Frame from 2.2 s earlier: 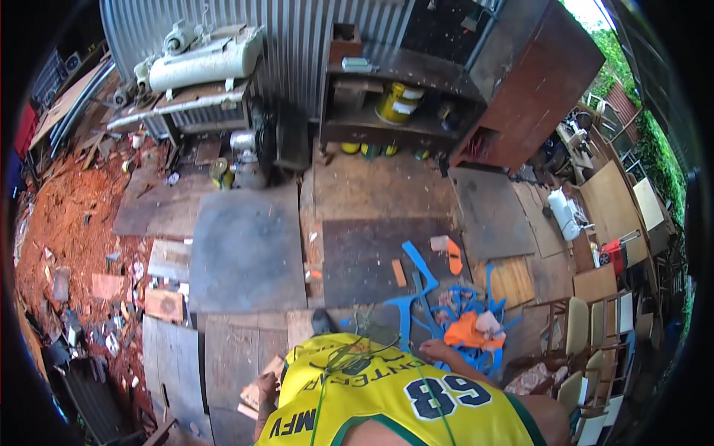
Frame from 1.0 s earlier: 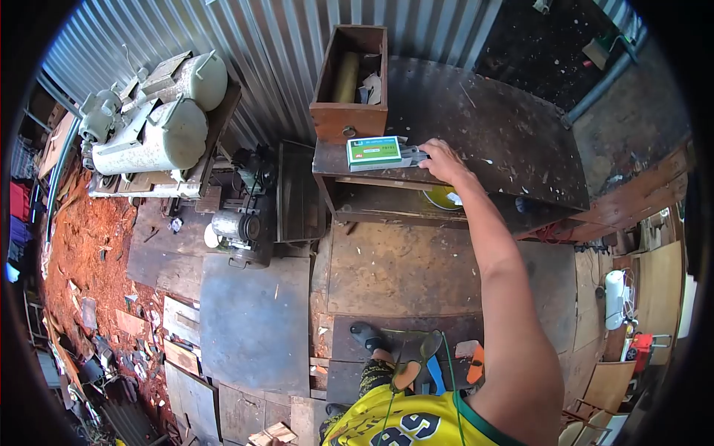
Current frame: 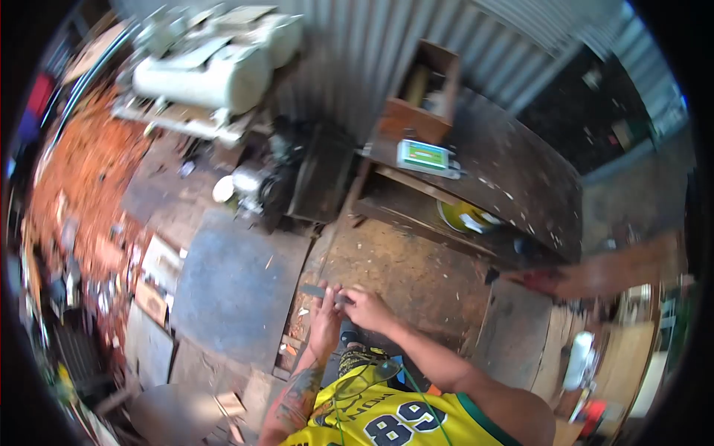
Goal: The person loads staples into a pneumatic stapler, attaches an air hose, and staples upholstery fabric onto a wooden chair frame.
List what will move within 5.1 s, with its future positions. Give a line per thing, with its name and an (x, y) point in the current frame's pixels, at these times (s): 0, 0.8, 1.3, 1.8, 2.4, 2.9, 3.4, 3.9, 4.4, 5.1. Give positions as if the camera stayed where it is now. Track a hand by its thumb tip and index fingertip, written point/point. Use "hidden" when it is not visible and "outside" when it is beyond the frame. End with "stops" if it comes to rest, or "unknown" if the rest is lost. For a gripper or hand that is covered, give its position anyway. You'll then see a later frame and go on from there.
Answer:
dark gray staple strip: (321, 293) (280, 361) (262, 389) (274, 394) outside outside outside outside outside outside
shiny silver staple strip: (454, 166) (454, 166) (456, 171) (416, 283) (290, 428) outside outside outside outside outside
left hand: (329, 295)/(329, 287) outside (273, 392)/(271, 394) (286, 390)/(292, 390) outside outside outside outside outside outside
right hand: (344, 302)/(344, 292) (476, 208)/(479, 204) (468, 174)/(467, 166) (417, 292)/(415, 293) (240, 427)/(243, 421) (212, 357)/(217, 355) (112, 398)/(113, 395) (120, 375)/(124, 373) (97, 384)/(99, 380) (91, 421)/(90, 416)

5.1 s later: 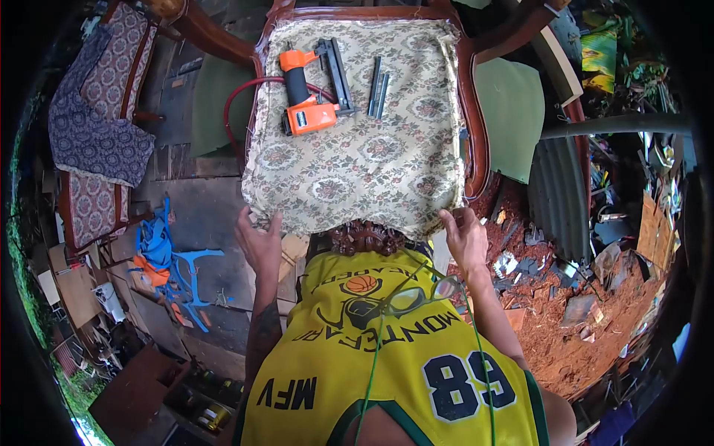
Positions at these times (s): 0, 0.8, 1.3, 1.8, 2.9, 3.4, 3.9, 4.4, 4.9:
left hand: (273, 212)/(248, 208) (258, 210)/(235, 198) (279, 284)/(298, 298) (270, 304)/(274, 286) unknown
right hand: (445, 215)/(451, 220) (456, 211)/(466, 213) (375, 255)/(375, 272) (377, 260)/(376, 249) outside outside/(101, 416) unknown

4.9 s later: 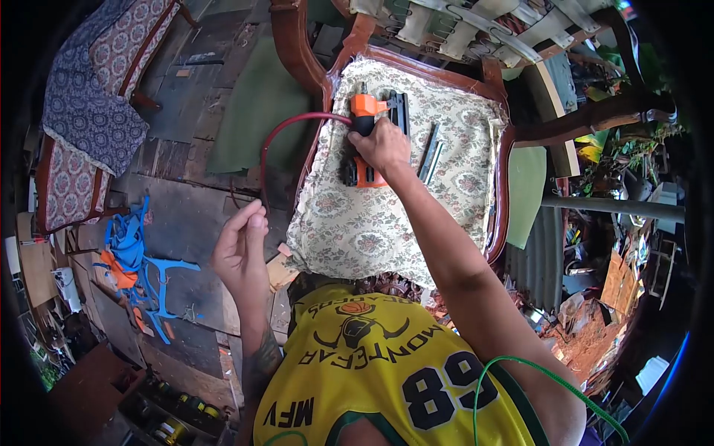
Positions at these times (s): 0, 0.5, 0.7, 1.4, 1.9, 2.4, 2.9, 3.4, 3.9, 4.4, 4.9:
orange pneumatic stapler: (376, 136) (442, 153) (451, 186) (457, 227) (487, 243) (449, 248) (410, 224) (393, 227) (393, 243) stops
left hand: (254, 217)/(252, 200) (387, 145)/(377, 115) (431, 161)/(427, 167) (466, 114)/(456, 104) (451, 246)/(460, 254) (455, 228)/(459, 246) (415, 185)/(419, 203) (403, 203)/(404, 213) (402, 231)/(405, 235) (403, 252)/(404, 234) (401, 250)/(401, 236)
right hand: (353, 136)/(378, 135) (461, 176)/(445, 155) (485, 204)/(460, 173) (463, 245)/(469, 217) (522, 246)/(501, 228) (481, 233)/(453, 226) (425, 231)/(414, 235) (387, 252)/(382, 246) (378, 270)/(377, 267) (378, 286)/(379, 265) (377, 289)/(378, 260)

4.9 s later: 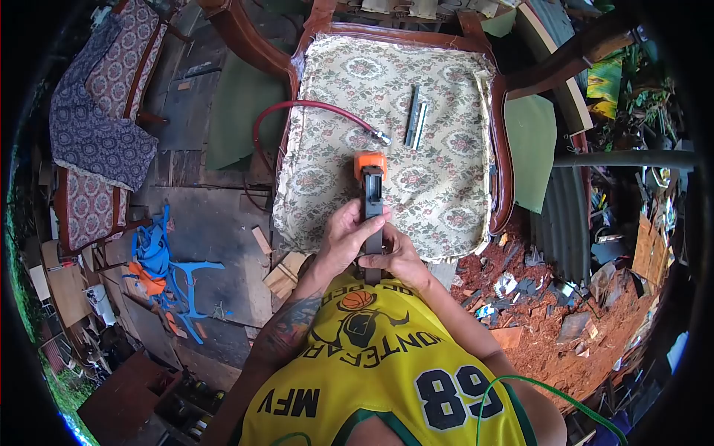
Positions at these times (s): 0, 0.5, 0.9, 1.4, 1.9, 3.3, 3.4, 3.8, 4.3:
orange pneumatic stapler: (371, 212) (375, 218) (380, 224) (424, 217) (482, 190) (416, 207) (417, 210) (419, 209) (512, 205)
red air hose: (296, 104) (296, 104) (296, 104) (296, 104) (328, 156) (375, 311) (372, 304) (375, 297) (394, 283)
left hand: (380, 219)/(381, 204) (392, 199)/(389, 176) (393, 189)/(390, 180) (409, 152)/(411, 149) (318, 166)/(314, 156) (385, 286)/(381, 276) (383, 286)/(380, 277) (392, 280)/(386, 277) (364, 300)/(360, 283)
right hand: (361, 263)/(363, 233) (360, 254)/(359, 245) (375, 240)/(374, 244) (445, 195)/(425, 205) (503, 176)/(483, 171) (434, 195)/(415, 192) (433, 198)/(415, 195) (430, 196)/(416, 194) (545, 199)/(522, 186)

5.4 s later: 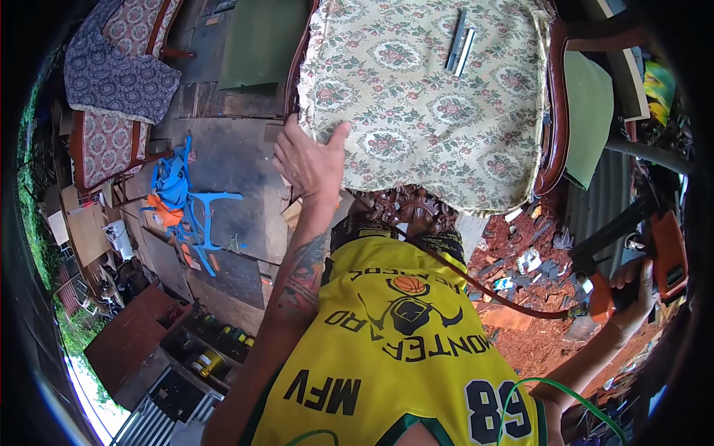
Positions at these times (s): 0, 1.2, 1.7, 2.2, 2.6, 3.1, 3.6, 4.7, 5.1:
orange pneumatic stapler: (630, 259) (569, 190) (531, 172) (470, 171) (430, 188) (406, 164) (400, 200) outside (386, 59)
red air hose: (491, 295) (458, 257) (434, 249) (388, 244) (333, 217) (311, 185) hidden (516, 113) (424, 136)
cream floral upholstery fabric: (424, 95) (438, 79) (427, 69) (386, 70) (396, 60) (394, 60) (394, 76) (383, 78) (390, 74)
left hand: (348, 132)/(296, 119) (386, 148)/(386, 133) (373, 160)/(369, 149) (333, 153)/(315, 136) (335, 153)/(330, 151) (334, 149)/(324, 146) (337, 131)/(318, 120) (334, 169)/(315, 148) (351, 147)/(334, 148)
right hand: (649, 263)/(640, 258) (564, 199)/(567, 203) (520, 181)/(531, 184) (457, 188)/(464, 182) (410, 202)/(423, 190) (382, 180)/(399, 168) (376, 207)/(390, 196) outside (424, 76)/(378, 52)

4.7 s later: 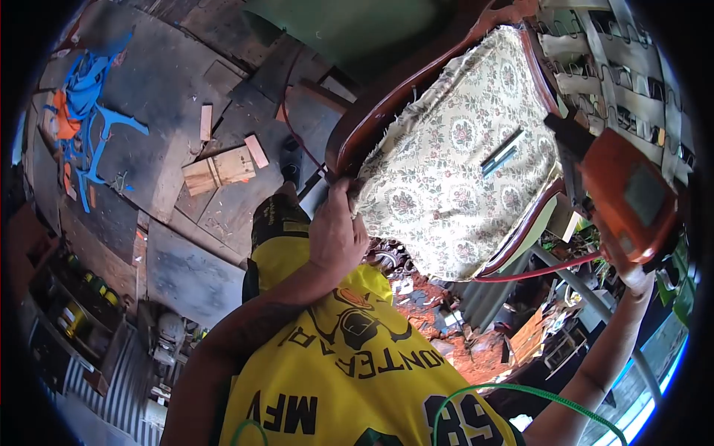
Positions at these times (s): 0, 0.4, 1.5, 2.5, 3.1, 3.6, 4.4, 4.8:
orange pneumatic stapler: (619, 195) (514, 200) (466, 198) (445, 193) (443, 188) (480, 199) (439, 192) (436, 188)
red air hose: (535, 272) (505, 279) (482, 278) (483, 274) (482, 269) (482, 272) stops
cream floral upholstery fabric: (463, 167) (466, 166) (445, 182) (444, 199) (445, 194) (448, 191) (443, 191) (441, 193)
left hand: (358, 214)/(351, 182) (389, 202)/(375, 196) (389, 186)/(359, 195) (378, 183)/(358, 179) (378, 181)/(362, 181) (386, 204)/(381, 194) (370, 177)/(350, 174) (368, 176)/(349, 173)
right hand: (602, 237)/(614, 208) (527, 238)/(516, 193) (487, 216)/(459, 184) (467, 193)/(435, 176) (458, 190)/(442, 174) (488, 209)/(470, 180) (461, 193)/(433, 174) (462, 190)/(429, 171)

